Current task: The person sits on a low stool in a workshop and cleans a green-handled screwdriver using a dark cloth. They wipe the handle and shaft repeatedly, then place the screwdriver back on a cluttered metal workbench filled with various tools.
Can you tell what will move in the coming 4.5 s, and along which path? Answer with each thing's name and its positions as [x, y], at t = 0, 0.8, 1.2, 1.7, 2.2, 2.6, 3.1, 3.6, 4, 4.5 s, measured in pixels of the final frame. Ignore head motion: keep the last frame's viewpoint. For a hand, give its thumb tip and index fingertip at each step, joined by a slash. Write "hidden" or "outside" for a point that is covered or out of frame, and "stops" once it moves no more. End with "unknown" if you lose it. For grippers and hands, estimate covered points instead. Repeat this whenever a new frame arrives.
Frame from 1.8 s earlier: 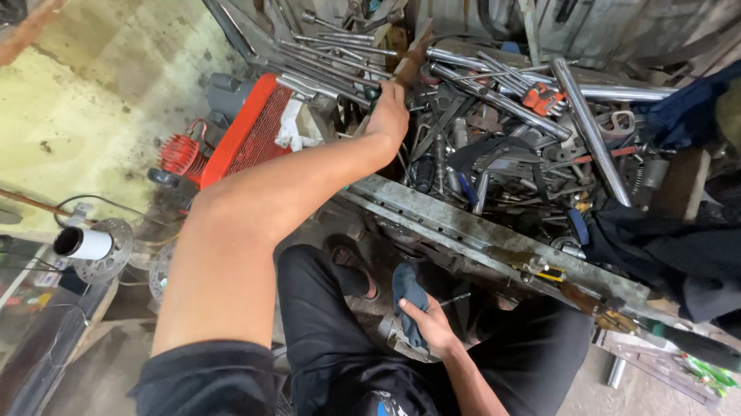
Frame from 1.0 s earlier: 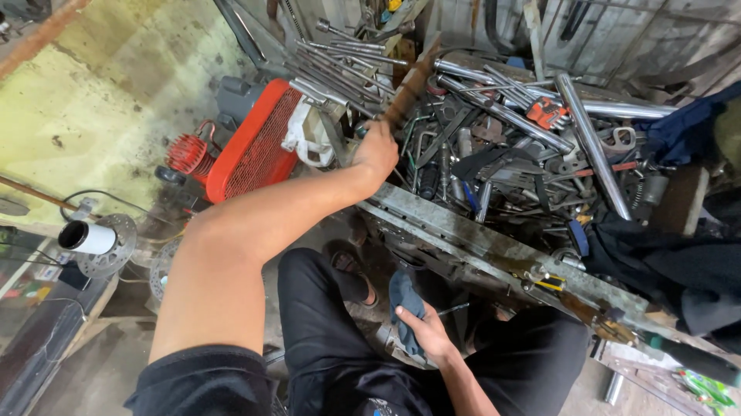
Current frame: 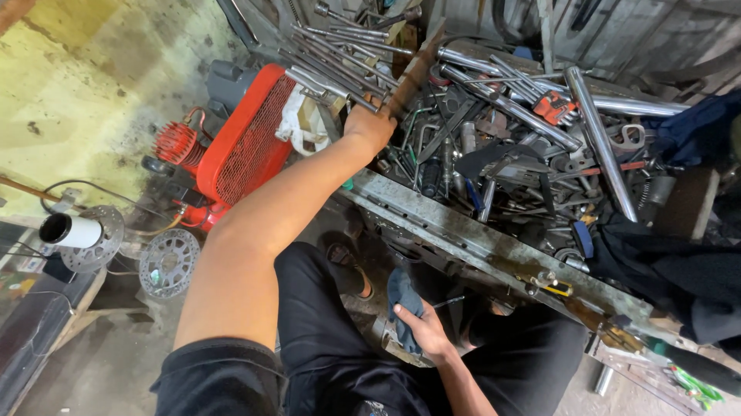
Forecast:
green-handled screwdriver: hidden [340, 182] [308, 154] [327, 239] [360, 260] [366, 267] [377, 275] [397, 281] [409, 283] [407, 286]
dark blue-grey cloth: [404, 305] [407, 304] [422, 313] [450, 306] [432, 287] [430, 299] [437, 295] [413, 314] [416, 318] [411, 311]
left hand: [380, 132]/[386, 123] [352, 190]/[335, 176] [322, 164]/[304, 145] [324, 236]/[312, 206] [354, 260]/[347, 233] [363, 267]/[359, 241] [376, 275]/[376, 249] [392, 277]/[393, 260] [407, 281]/[406, 269] [405, 283]/[405, 274]
right hand: [396, 306]/[394, 306] [403, 304]/[401, 300] [416, 305]/[418, 310] [472, 307]/[447, 294] [414, 306]/[438, 268] [434, 299]/[429, 285] [447, 307]/[440, 281] [421, 306]/[427, 299] [412, 307]/[416, 302] [408, 312]/[408, 307]

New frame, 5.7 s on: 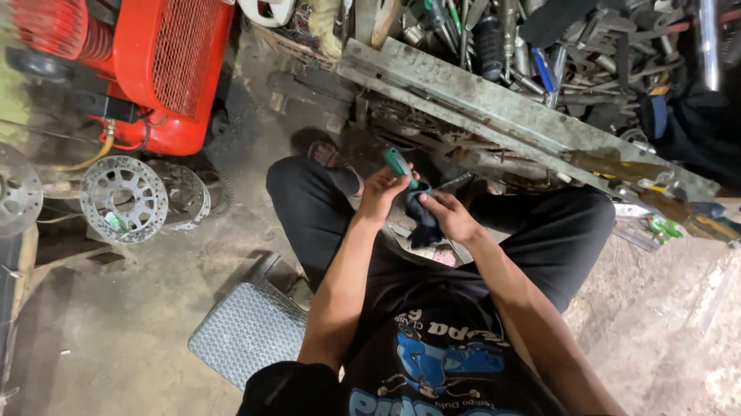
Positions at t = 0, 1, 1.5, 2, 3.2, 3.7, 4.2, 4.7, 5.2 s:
green-handled screwdriver: [406, 176] [406, 151] [385, 149] [373, 145] [448, 191] [461, 180] [490, 187] [471, 202] [498, 203]
dark blue-grey cloth: [421, 216] [438, 231] [423, 216] [465, 216] [440, 231] [448, 220] [454, 207] [473, 218] [490, 212]
left hand: [407, 177]/[410, 169] [396, 165]/[410, 154] [400, 176]/[410, 182] [375, 180]/[385, 188] [438, 217]/[434, 212] [443, 211]/[446, 197] [437, 226]/[430, 223] [437, 231]/[432, 229] [456, 239]/[447, 240]
right hand: [423, 197]/[415, 205] [441, 212]/[429, 221] [417, 223]/[434, 222] [482, 206]/[466, 206] [454, 221]/[443, 212] [446, 228]/[441, 218] [455, 209]/[453, 201] [468, 225]/[466, 212] [496, 206]/[496, 193]

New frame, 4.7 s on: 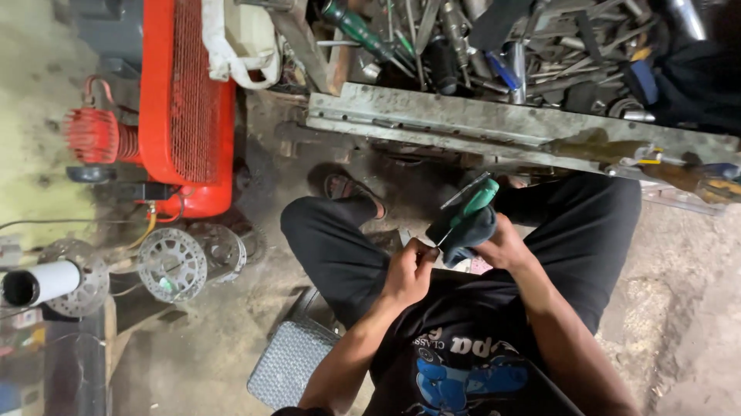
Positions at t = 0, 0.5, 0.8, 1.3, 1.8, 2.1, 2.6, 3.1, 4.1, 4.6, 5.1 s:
green-handled screwdriver: [459, 218] [486, 214] [490, 223] [480, 234] [489, 241] [486, 226] [454, 237] [434, 264] [433, 246] [441, 261] [438, 260]
dark blue-grey cloth: [468, 232] [481, 224] [499, 222] [500, 223] [511, 234] [499, 211] [502, 213] [453, 265] [457, 250] [459, 251] [460, 268]
left hand: [431, 254]/[427, 253] [451, 258]/[443, 261] [454, 260]/[446, 264] [454, 266]/[448, 269] [456, 277]/[453, 294] [471, 270]/[462, 264] [437, 260]/[429, 273] [429, 269]/[412, 274] [425, 241]/[432, 240] [439, 263]/[445, 261] [438, 258]/[437, 251]
right hand: [465, 240]/[459, 228] [485, 217]/[483, 204] [525, 210]/[507, 196] [521, 205]/[493, 197] [546, 194]/[512, 205] [533, 189]/[496, 189] [511, 197]/[498, 197] [458, 282]/[448, 247] [455, 250]/[447, 247] [456, 251]/[446, 246] [462, 289]/[452, 262]

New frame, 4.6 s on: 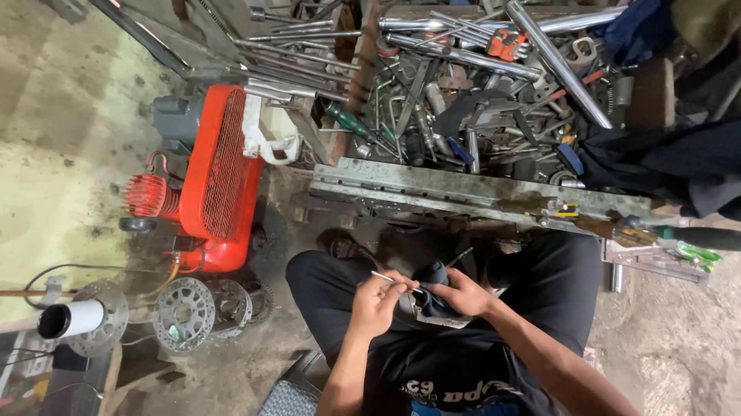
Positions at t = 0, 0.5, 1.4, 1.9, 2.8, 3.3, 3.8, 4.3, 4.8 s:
green-handled screwdriver: [405, 285] [406, 288] [399, 275] [402, 281] [400, 277] [412, 273] [405, 263] [423, 265] [418, 264]
left hand: [404, 287]/[409, 285] [406, 286]/[406, 281] [403, 277]/[404, 270] [407, 281]/[405, 276] [402, 271]/[395, 273] [409, 271]/[411, 264] [411, 264]/[408, 261] [423, 269]/[428, 259] [419, 268]/[419, 260]
right hand: [429, 287]/[421, 284] [431, 319]/[422, 295] [428, 305]/[420, 272] [435, 308]/[422, 280] [420, 296]/[428, 298] [439, 288]/[437, 293] [428, 294]/[427, 281] [434, 294]/[433, 282] [433, 296]/[434, 285]

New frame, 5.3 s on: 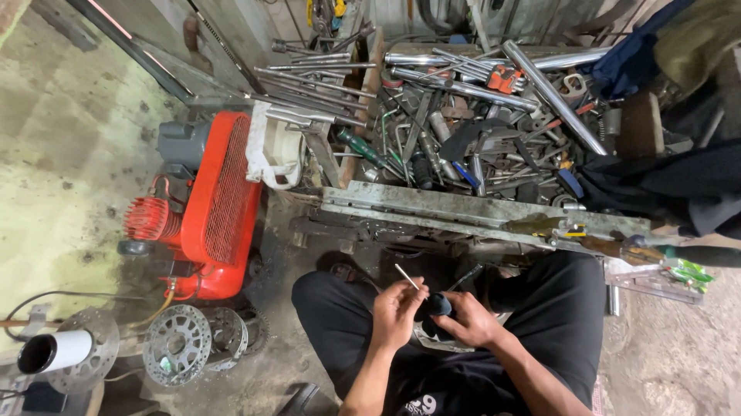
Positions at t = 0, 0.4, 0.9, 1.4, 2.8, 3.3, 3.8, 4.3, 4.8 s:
green-handled screwdriver: [416, 287] [412, 289] [409, 295] [403, 286] [394, 285] [402, 310] [413, 289] [424, 280] [430, 268]
dark blue-grey cloth: [437, 307] [440, 303] [437, 316] [429, 310] [437, 304] [447, 314] [440, 293] [449, 270] [431, 278]
left hand: [419, 291]/[419, 284] [410, 286]/[413, 277] [403, 284]/[407, 277] [406, 283]/[401, 277] [377, 267]/[349, 259] [418, 320]/[408, 303] [402, 297]/[400, 291] [417, 292]/[409, 293] [411, 304]/[410, 309]
right hand: [435, 319]/[436, 310] [435, 312]/[437, 311] [434, 325]/[431, 318] [430, 320]/[428, 311] [437, 305]/[438, 305] [459, 304]/[446, 314] [463, 263]/[440, 259] [453, 264]/[442, 271] [438, 279]/[432, 278]

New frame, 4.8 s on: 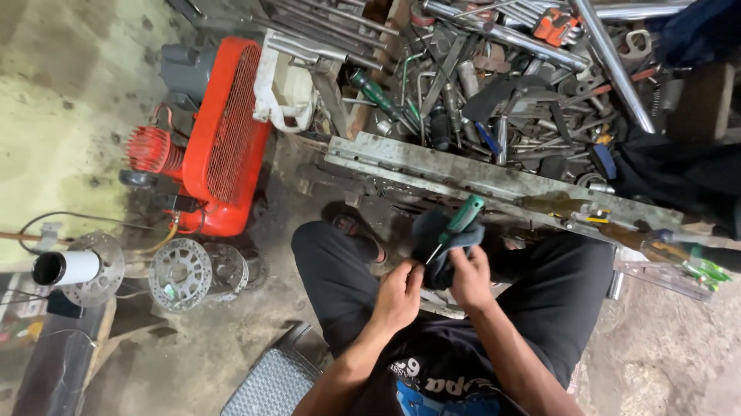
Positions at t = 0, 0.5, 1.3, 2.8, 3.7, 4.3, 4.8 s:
green-handled screwdriver: [447, 235] [444, 244] [453, 241] [445, 262] [432, 272] [419, 264] [419, 263]
dark blue-grey cloth: [446, 244] [439, 247] [455, 244] [475, 238] [455, 247] [448, 245] [446, 249]
left hand: [422, 269]/[420, 274] [422, 280]/[428, 291] [430, 277]/[433, 283] [419, 291]/[423, 300] [426, 286]/[427, 297] [423, 274]/[411, 278] [423, 274]/[415, 273]
right hand: [453, 246]/[447, 244] [456, 248]/[446, 250] [465, 244]/[456, 242] [486, 237]/[476, 230] [455, 247]/[451, 242] [450, 248]/[447, 244] [457, 244]/[448, 244]

